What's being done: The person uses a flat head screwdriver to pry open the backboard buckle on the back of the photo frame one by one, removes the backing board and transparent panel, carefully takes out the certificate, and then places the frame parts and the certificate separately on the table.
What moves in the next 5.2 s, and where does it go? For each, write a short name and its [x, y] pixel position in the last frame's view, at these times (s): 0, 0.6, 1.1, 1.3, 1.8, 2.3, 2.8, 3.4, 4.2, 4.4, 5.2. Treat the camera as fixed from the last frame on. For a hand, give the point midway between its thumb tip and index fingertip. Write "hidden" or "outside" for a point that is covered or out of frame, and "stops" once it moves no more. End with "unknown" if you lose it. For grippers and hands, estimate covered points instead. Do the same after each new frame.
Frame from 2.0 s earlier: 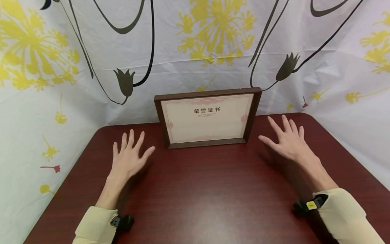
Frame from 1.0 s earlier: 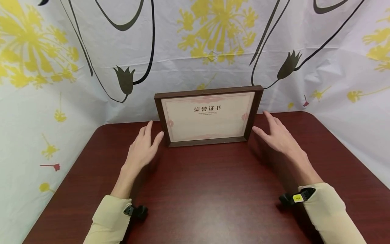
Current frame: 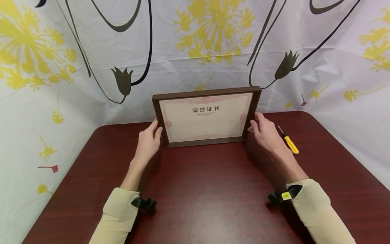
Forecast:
brown wooden certificate frame: [206, 117] [208, 122] [210, 126] [209, 128] [211, 133] [214, 138] [213, 146] [213, 154] stops
left hand: [165, 123] [165, 131] [165, 136] [164, 140] [166, 147] [163, 141] [166, 146] [168, 152] [168, 161] [170, 161] [171, 152]
right hand: [254, 117] [258, 126] [260, 129] [261, 132] [264, 138] [264, 140] [265, 133] [258, 144] [256, 151] [257, 152] [259, 158]

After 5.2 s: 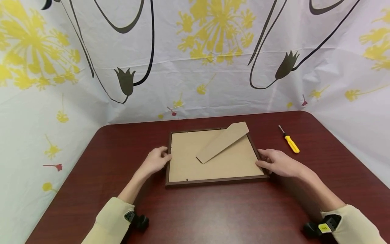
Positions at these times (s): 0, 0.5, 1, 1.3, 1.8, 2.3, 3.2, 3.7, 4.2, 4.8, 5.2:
left hand: [173, 151] [173, 149] [173, 158] [170, 153] [169, 143] [169, 150] [172, 154] [175, 152] [178, 168] [184, 152] [184, 153]
right hand: [259, 157] [261, 157] [260, 148] [260, 147] [263, 153] [262, 148] [259, 149] [253, 155] [248, 142] [246, 159] [245, 153]

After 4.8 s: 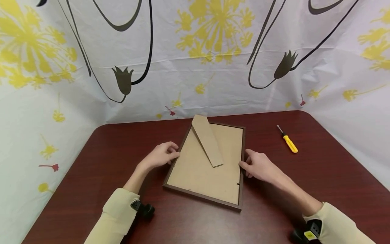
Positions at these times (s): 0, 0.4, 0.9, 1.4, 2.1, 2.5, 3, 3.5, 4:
yellow-handled flat head screwdriver: [288, 140] [288, 140] [288, 140] [288, 140] [288, 140] [288, 140] [287, 139] [286, 138] [274, 130]
right hand: [245, 159] [244, 153] [241, 145] [240, 146] [260, 140] [284, 132] [293, 142] [291, 144] [280, 134]

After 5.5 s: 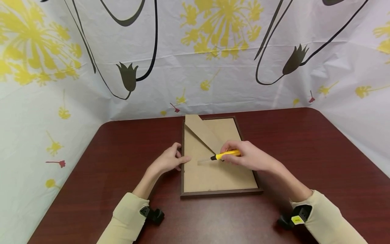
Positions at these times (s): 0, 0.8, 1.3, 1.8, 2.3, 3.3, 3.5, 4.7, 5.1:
yellow-handled flat head screwdriver: [221, 157] [206, 164] [203, 162] [196, 158] [192, 156] [187, 154] [196, 154] [183, 154] [197, 151]
right hand: [226, 158] [211, 165] [207, 163] [198, 158] [192, 157] [186, 154] [196, 152] [183, 153] [198, 148]

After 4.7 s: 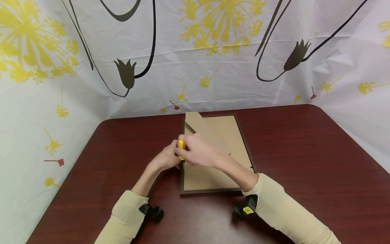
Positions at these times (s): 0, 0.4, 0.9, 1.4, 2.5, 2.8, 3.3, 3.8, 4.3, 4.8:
yellow-handled flat head screwdriver: [182, 152] [196, 149] [212, 138] [208, 131] [196, 125] [193, 125] [185, 123] [182, 120] [191, 124] [202, 125]
right hand: [182, 152] [198, 146] [215, 135] [212, 127] [199, 122] [196, 121] [186, 121] [182, 121] [192, 121] [204, 122]

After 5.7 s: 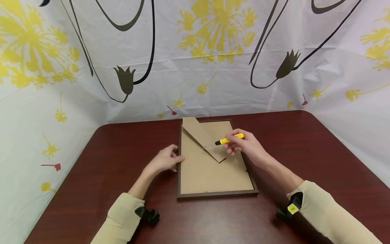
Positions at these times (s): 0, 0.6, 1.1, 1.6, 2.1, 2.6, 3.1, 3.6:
yellow-handled flat head screwdriver: [224, 141] [225, 154] [228, 148] [234, 154] [234, 168] [234, 167] [236, 155] [236, 152]
left hand: [185, 153] [185, 153] [185, 164] [181, 156] [181, 159] [181, 158] [179, 162] [178, 164]
right hand: [230, 138] [231, 149] [234, 144] [241, 150] [241, 164] [242, 162] [242, 150] [242, 147]

